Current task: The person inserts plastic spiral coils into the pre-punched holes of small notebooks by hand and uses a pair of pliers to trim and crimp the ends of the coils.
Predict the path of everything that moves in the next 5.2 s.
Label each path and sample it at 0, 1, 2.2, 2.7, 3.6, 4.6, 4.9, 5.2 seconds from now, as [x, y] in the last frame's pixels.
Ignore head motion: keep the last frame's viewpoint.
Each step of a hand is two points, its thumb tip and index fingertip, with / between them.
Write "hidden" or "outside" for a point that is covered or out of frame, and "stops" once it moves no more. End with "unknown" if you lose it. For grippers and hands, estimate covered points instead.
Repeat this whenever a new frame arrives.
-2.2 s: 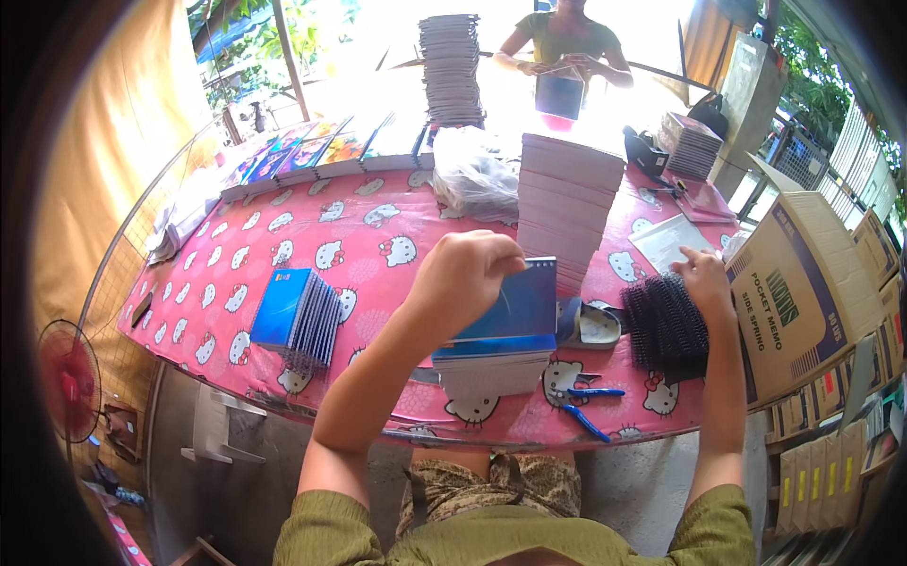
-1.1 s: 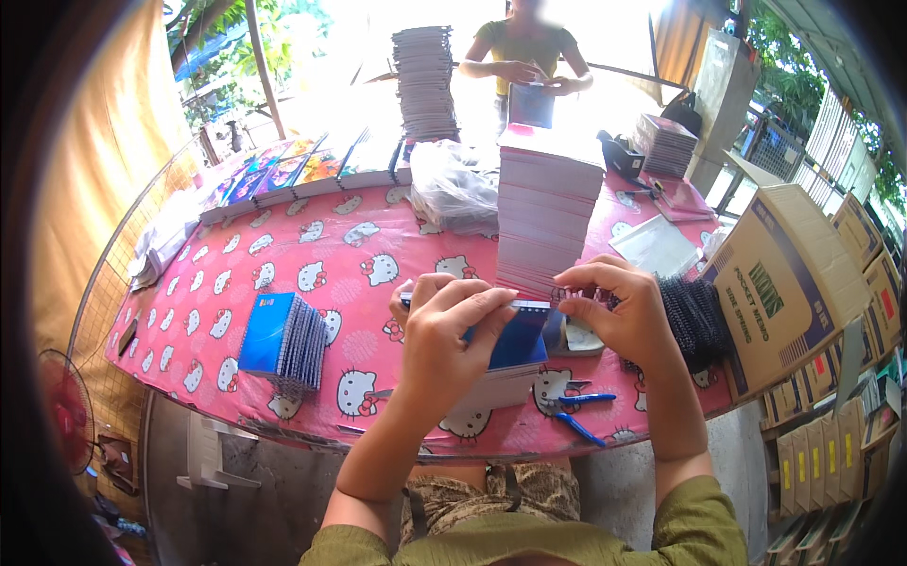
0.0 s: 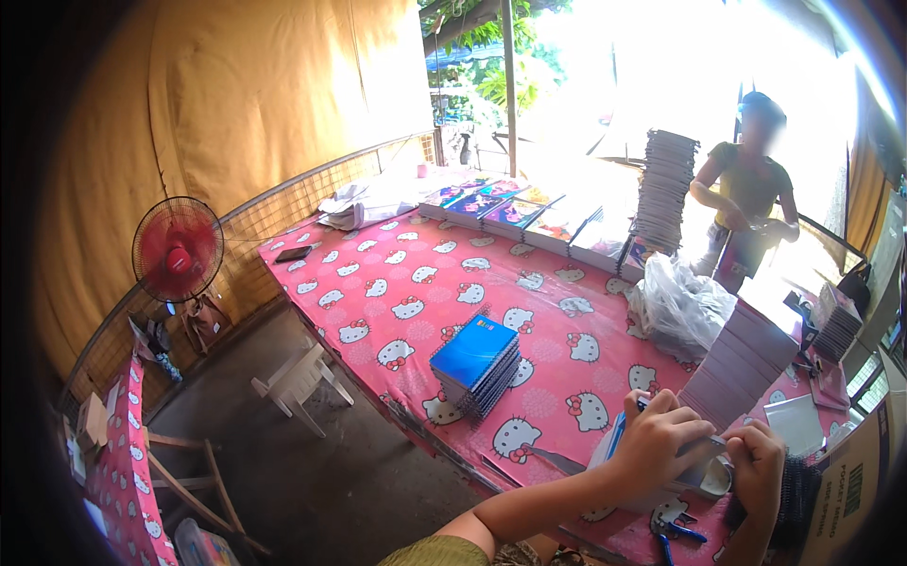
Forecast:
blue-grey slipper: [713, 477] [713, 477] [743, 416] [718, 391] [720, 472] stops
small blue notebook: [624, 432] [672, 447] [680, 450] [669, 445] [677, 450] [656, 440] stops
black spiral coil: [726, 440] [718, 451] [726, 451] [695, 426] [702, 427] [680, 452] [673, 462] [672, 465]
left hand: [704, 444]/[710, 428] [692, 439]/[696, 421] [709, 442]/[709, 390] [657, 419]/[663, 389] [665, 428]/[673, 395] [657, 494]/[674, 483] [664, 496]/[656, 482] [658, 498]/[659, 484]
right hand: [721, 455]/[733, 443] [733, 500]/[733, 501] [744, 428]/[747, 405] [730, 418]/[735, 391] [751, 433]/[769, 413] [664, 548]/[686, 529] [657, 547]/[691, 515] [659, 540]/[691, 510]

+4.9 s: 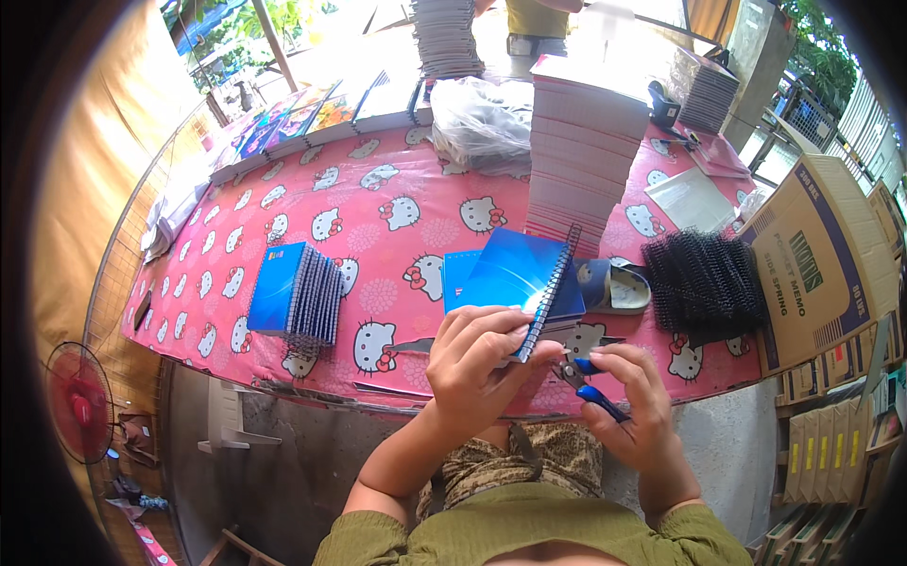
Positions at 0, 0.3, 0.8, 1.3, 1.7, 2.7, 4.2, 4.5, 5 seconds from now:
blue-handled pliers: [588, 382] [584, 376] [552, 381] [609, 372] stops
small blue notebook: [513, 283] [512, 284] [437, 273] [273, 285] stops
small blue notebook: [459, 276] [459, 276] [459, 276] [459, 276] [517, 286] [547, 288] [548, 281] [541, 284] [543, 287]
black spiral coil: [550, 293] [551, 298] [434, 247] [293, 286] stops
black spiral coil: hidden hidden hidden hidden hidden hidden [610, 274] [605, 268] [573, 267]
left hand: [549, 346]/[521, 339] [542, 352]/[527, 340] [396, 296]/[360, 319] [239, 301]/[246, 305] [246, 296]/[239, 284] [545, 268]/[535, 261] [555, 274]/[550, 251] [545, 280]/[536, 257] [543, 273]/[537, 262]
right hand: [581, 407]/[599, 357] [576, 400]/[593, 352] [550, 400]/[548, 363] [612, 362]/[632, 335] [569, 280]/[588, 264] [676, 303]/[688, 286] [595, 289]/[595, 255] [583, 267]/[589, 246] [566, 273]/[580, 253]

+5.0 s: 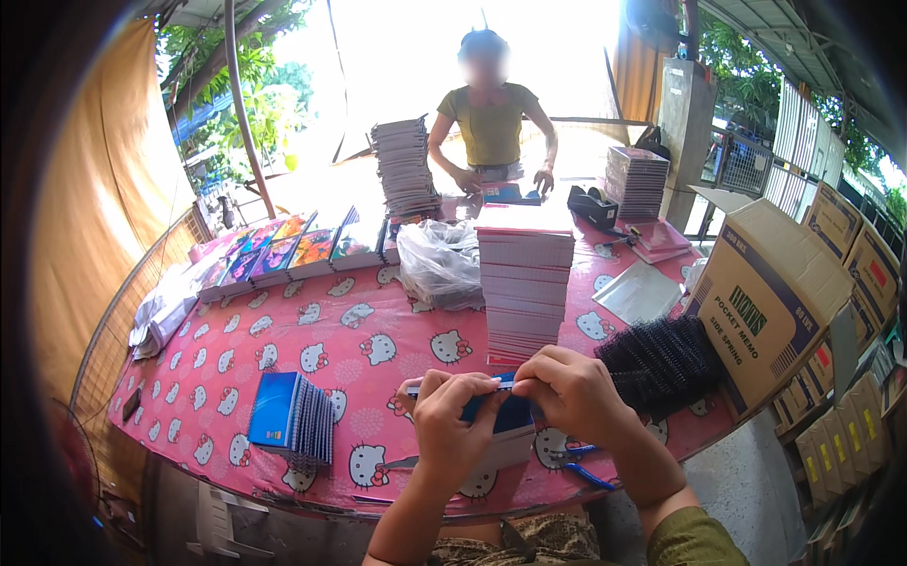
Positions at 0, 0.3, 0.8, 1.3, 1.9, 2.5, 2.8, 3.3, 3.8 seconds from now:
blue-handled pliers: [578, 464] [578, 464] [578, 464] [578, 464] [578, 464] [578, 464] [578, 464] [578, 462] [537, 469]
blue-grey slipper: [559, 393] [559, 393] [559, 393] [534, 375] [556, 319] [479, 337] [488, 333] [564, 388] [564, 388]
small blue notebook: [496, 403] [497, 404] [501, 400] [495, 404] [493, 405] [480, 402] [478, 406] [439, 399] [479, 412]
black spiral coil: [522, 383] [528, 388] [572, 399] [571, 389] [551, 389] [496, 376] [486, 380] [471, 387] [511, 414]
left hand: [500, 392]/[492, 385] [502, 401]/[494, 390] [511, 397]/[495, 379] [512, 396]/[488, 381] [510, 392]/[482, 359] [447, 384]/[428, 353] [441, 393]/[428, 363] [489, 447]/[488, 441] [506, 457]/[497, 443]
right hand: [517, 389]/[526, 372] [521, 389]/[530, 382] [575, 421]/[580, 395] [550, 409]/[557, 372] [572, 343]/[556, 318] [522, 336]/[501, 312] [533, 342]/[513, 311] [578, 456]/[578, 422] [537, 488]/[544, 452]

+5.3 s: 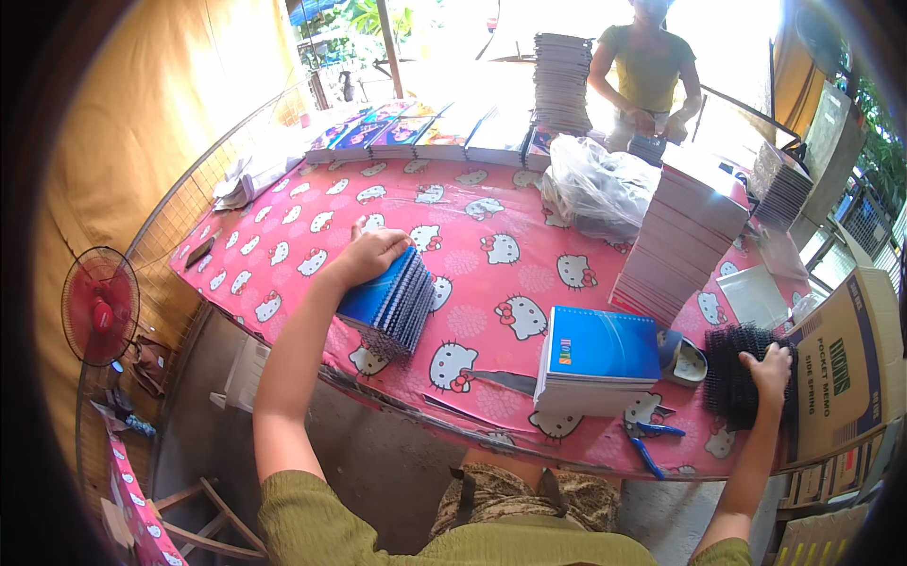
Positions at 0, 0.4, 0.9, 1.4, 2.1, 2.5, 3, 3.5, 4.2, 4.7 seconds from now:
blue-grey slipper: [682, 359] [682, 359] [682, 359] [682, 359] [682, 359] [682, 359] [682, 359] [682, 359] [682, 359] [700, 314]
small blue notebook: [604, 344] [604, 344] [612, 346] [619, 347] [627, 354] [628, 350] [621, 348] [632, 357] [641, 349] [639, 350]
black spiral coil: hidden hidden [733, 355] [630, 387] [701, 345] [692, 345] [674, 343] [666, 350] [697, 359] [683, 351]
left hand: [404, 246]/[407, 245] [598, 305]/[600, 283] [615, 320]/[621, 305] [618, 330]/[630, 304] [639, 344]/[629, 325] [643, 338]/[633, 322] [637, 347]/[630, 324] [642, 352]/[636, 334] [650, 349]/[646, 329] [651, 349]/[642, 322]
right hand: [748, 353]/[767, 347] [762, 338]/[773, 336] [724, 368]/[724, 347] [640, 411]/[669, 319] [696, 349]/[707, 336] [689, 347]/[703, 335] [672, 343]/[684, 328] [662, 357]/[678, 342] [672, 377]/[682, 348] [692, 327]/[697, 307]

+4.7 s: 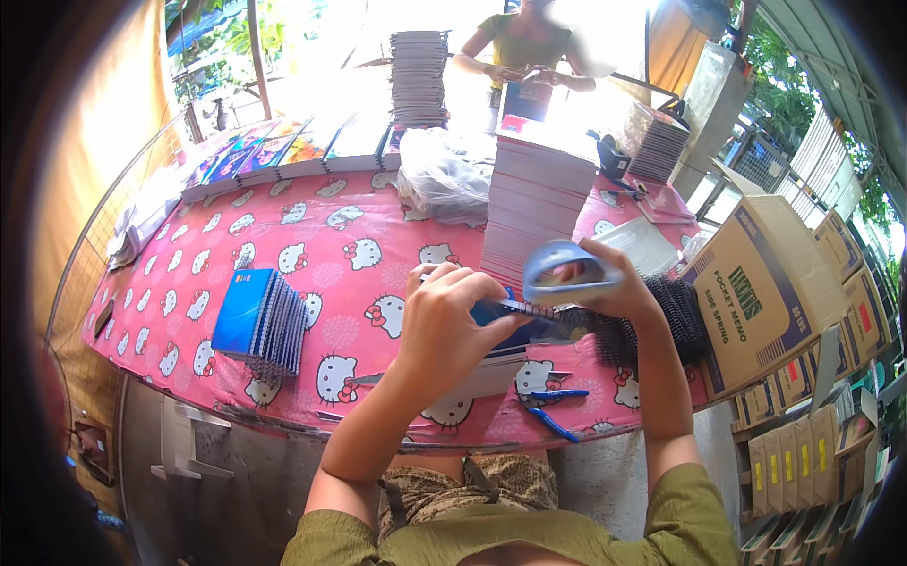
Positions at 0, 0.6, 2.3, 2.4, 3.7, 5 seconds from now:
blue-handled pliers: [546, 406] [546, 406] [518, 413] [517, 412] [537, 410] [537, 410]
blue-grey slipper: [570, 275] [559, 246] [559, 328] stops
small blue notebook: [503, 323] [487, 322] [464, 334] [465, 334] [244, 304] [244, 304]
small blue notebook: hidden hidden [424, 318] [424, 318] [424, 318] [509, 331]
black spiral coil: [553, 314] [510, 294] [500, 339] [501, 339] [265, 307] [265, 307]
left hand: [515, 319]/[498, 294] [462, 301]/[438, 258] [476, 380]/[471, 375] [476, 381]/[472, 376] [254, 286]/[236, 263] [511, 322]/[501, 306]
right hand: [564, 289]/[567, 268] [555, 277]/[546, 251] [517, 426]/[526, 388] [516, 426]/[523, 390] [651, 290]/[666, 289] [577, 324]/[574, 302]

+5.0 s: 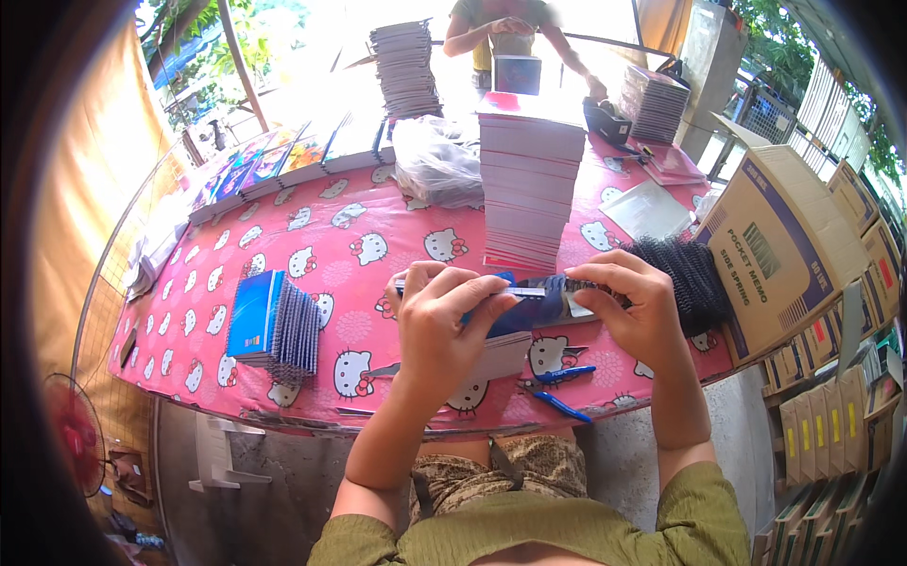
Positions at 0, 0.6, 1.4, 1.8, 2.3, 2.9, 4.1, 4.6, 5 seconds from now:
blue-grey slipper: [570, 303] [570, 303] [570, 303] [570, 303] [560, 249] [553, 207] [557, 309] hidden hidden
small blue notebook: [507, 308] [507, 305] [494, 306] [494, 311] [494, 305] [478, 302] [490, 290] [440, 296] [410, 313]
black spiral coil: [584, 286] [558, 285] [543, 291] [568, 299] [547, 290] [498, 271] [502, 262] [451, 276] [426, 280]
left hand: [511, 300]/[499, 284] [509, 302]/[495, 282] [506, 306]/[494, 290] [502, 303]/[492, 282] [511, 299]/[487, 270] [444, 286]/[425, 255] [446, 288]/[438, 264] [444, 297]/[439, 272] [430, 298]/[415, 279]
right hand: [580, 296]/[574, 272] [554, 284]/[550, 271] [527, 295]/[538, 286] [596, 275]/[590, 257] [579, 260]/[567, 220] [536, 245]/[514, 210] [556, 238]/[567, 212] [446, 292]/[439, 266] [427, 288]/[423, 273]

